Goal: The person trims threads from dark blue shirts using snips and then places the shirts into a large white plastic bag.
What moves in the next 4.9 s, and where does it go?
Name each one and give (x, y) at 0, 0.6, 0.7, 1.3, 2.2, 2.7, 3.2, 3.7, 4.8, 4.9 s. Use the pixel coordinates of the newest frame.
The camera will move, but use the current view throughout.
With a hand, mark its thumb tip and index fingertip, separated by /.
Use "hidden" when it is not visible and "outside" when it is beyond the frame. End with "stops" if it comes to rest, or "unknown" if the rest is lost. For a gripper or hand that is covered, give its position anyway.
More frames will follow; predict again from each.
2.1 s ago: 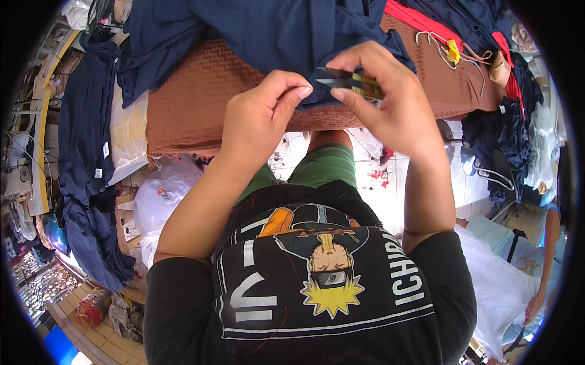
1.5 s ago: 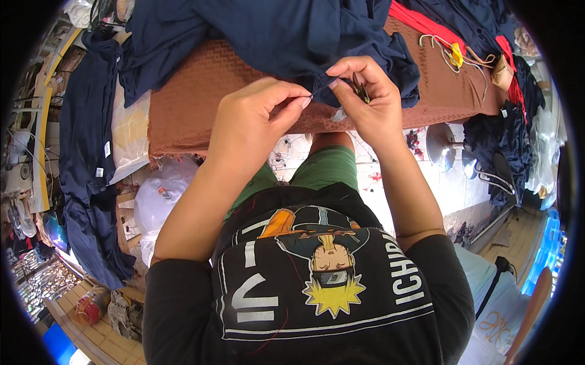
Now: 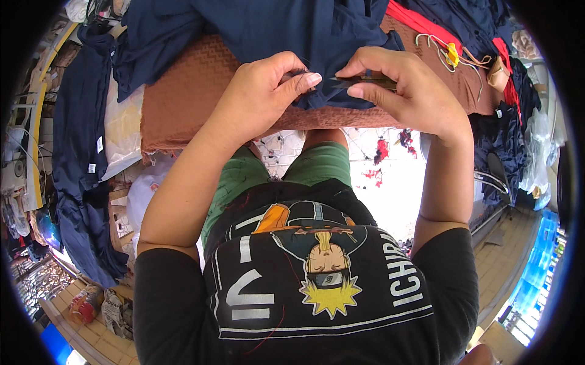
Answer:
yellow-green thread snips: (367, 80) (349, 86) (349, 86) (443, 294) (359, 68) (356, 72) (340, 81) (356, 90) (370, 73) (435, 58)
dark blue shirt: (297, 38) (294, 35) (294, 35) (318, 55) (303, 31) (297, 29) (304, 32) (299, 29) (315, 18) (315, 18)
left hand: (316, 79)/(303, 85) (321, 82)/(307, 83) (321, 83)/(307, 83) (225, 116)/(238, 95) (287, 84)/(292, 71) (306, 88)/(312, 79) (306, 94)/(311, 82) (310, 94)/(315, 80) (259, 36)/(253, 20) unknown
right hand: (354, 92)/(348, 75) (333, 100)/(335, 81) (333, 100)/(335, 81) (415, 288)/(393, 270) (335, 61)/(337, 49) (339, 80)/(339, 63) (340, 89)/(332, 71) (333, 94)/(328, 72) (359, 78)/(368, 60) (425, 63)/(434, 51)

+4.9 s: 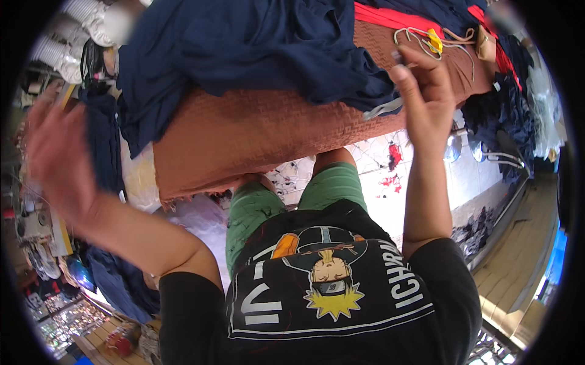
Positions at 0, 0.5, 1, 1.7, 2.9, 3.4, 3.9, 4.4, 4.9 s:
dark blue shirt: (283, 53) (283, 53) (283, 53) (257, 154) (203, 32) (154, 194) (93, 268) (97, 173) (97, 173)
left hand: (55, 116)/(60, 87) outside outside (60, 191)/(73, 172) (20, 161)/(27, 140) (58, 303)/(58, 299) (113, 345)/(114, 345) (117, 302)/(128, 310) outside
right hand: (392, 70)/(400, 54) (422, 65)/(426, 53) (404, 60)/(409, 50) (531, 121)/(529, 109) outside (67, 41)/(84, 33) (65, 252)/(63, 241) (162, 123)/(161, 107) (324, 108)/(325, 93)

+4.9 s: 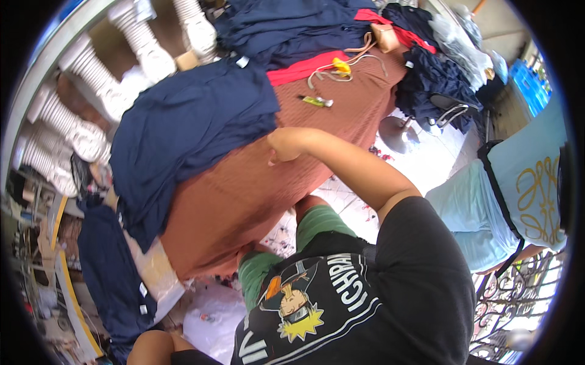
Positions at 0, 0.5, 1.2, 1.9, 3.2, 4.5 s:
large white plastic bag: (137, 80) (137, 80) (137, 80) (137, 80) (122, 56) (493, 132)
left hand: outside (454, 299)/(474, 282) (277, 215)/(278, 207) (136, 96)/(132, 95) (117, 95)/(121, 80) (490, 137)/(483, 114)
right hand: (273, 166)/(270, 155) (310, 149)/(308, 139) (265, 147)/(258, 125) (265, 157)/(259, 133) (229, 136)/(228, 104) (498, 88)/(491, 90)

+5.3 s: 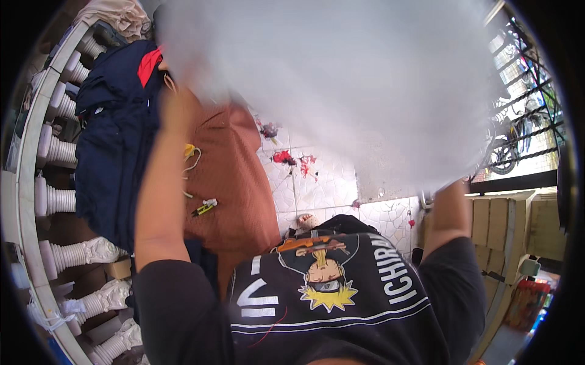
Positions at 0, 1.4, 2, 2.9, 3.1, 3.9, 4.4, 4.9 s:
large white plastic bag: (347, 78) (340, 108) (339, 106) (333, 108) (337, 84) (312, 139) (339, 115) (323, 104)
left hand: (185, 95)/(180, 83) (321, 15)/(332, 27) (341, 171)/(342, 155) (283, 110)/(290, 100) (298, 88)/(307, 84) (245, 125)/(242, 113) (271, 80)/(278, 83) (237, 139)/(233, 138)
right hand: (398, 117)/(399, 98) (372, 125)/(393, 113) (359, 139)/(362, 131) (391, 129)/(400, 131) (352, 117)/(353, 81) (361, 151)/(363, 144) (351, 179)/(346, 144) (365, 179)/(361, 165)

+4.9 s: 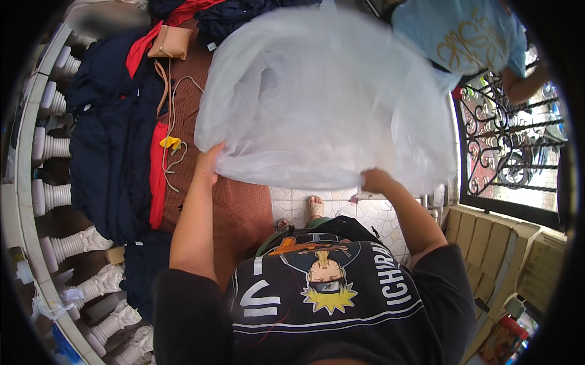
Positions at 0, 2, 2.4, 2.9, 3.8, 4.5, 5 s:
large white plastic bag: (320, 105) (302, 142) (291, 127) (300, 115) (284, 85) (279, 88) (261, 110)
bundle of dark blue shirts: (238, 16) (238, 16) (238, 16) (238, 16) (243, 18) (237, 2) (270, 2)
left hand: (223, 139)/(221, 136) (243, 130)/(257, 127) (185, 133)/(166, 106) (258, 98)/(261, 103) (256, 98)/(257, 103) (254, 100)/(256, 105) (233, 73)/(237, 83)
right hand: (360, 190)/(360, 172) (326, 125)/(329, 86) (303, 67)/(291, 55) (295, 93)/(296, 73) (268, 20)/(274, 36) outside/(263, 3) outside

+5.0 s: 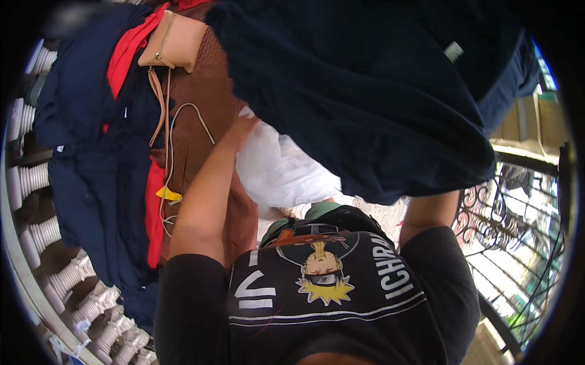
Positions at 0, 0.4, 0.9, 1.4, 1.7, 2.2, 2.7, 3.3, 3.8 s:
large white plastic bag: (283, 173) (275, 146) (254, 123) (274, 117) (278, 147) (293, 143) (290, 161) (291, 176) (275, 158)
bundle of dark blue shirts: (375, 96) (391, 155) (321, 169) (303, 170) (307, 182) (307, 195) (290, 164) (299, 133) (288, 155)
left hand: (263, 112)/(263, 120) (288, 71)/(294, 84) (292, 67)/(298, 80) (286, 100)/(288, 110) (331, 117)/(326, 122) (261, 192)/(247, 147) (209, 149)/(223, 145) (229, 126)/(242, 123) (205, 152)/(213, 146)
right hand: (490, 98)/(464, 57) (414, 179)/(401, 155) (313, 217)/(313, 193) (313, 212)/(311, 188) (291, 213)/(287, 187) (302, 159)/(302, 151) (300, 126)/(300, 119) (270, 175)/(264, 158) (304, 141)/(305, 137)

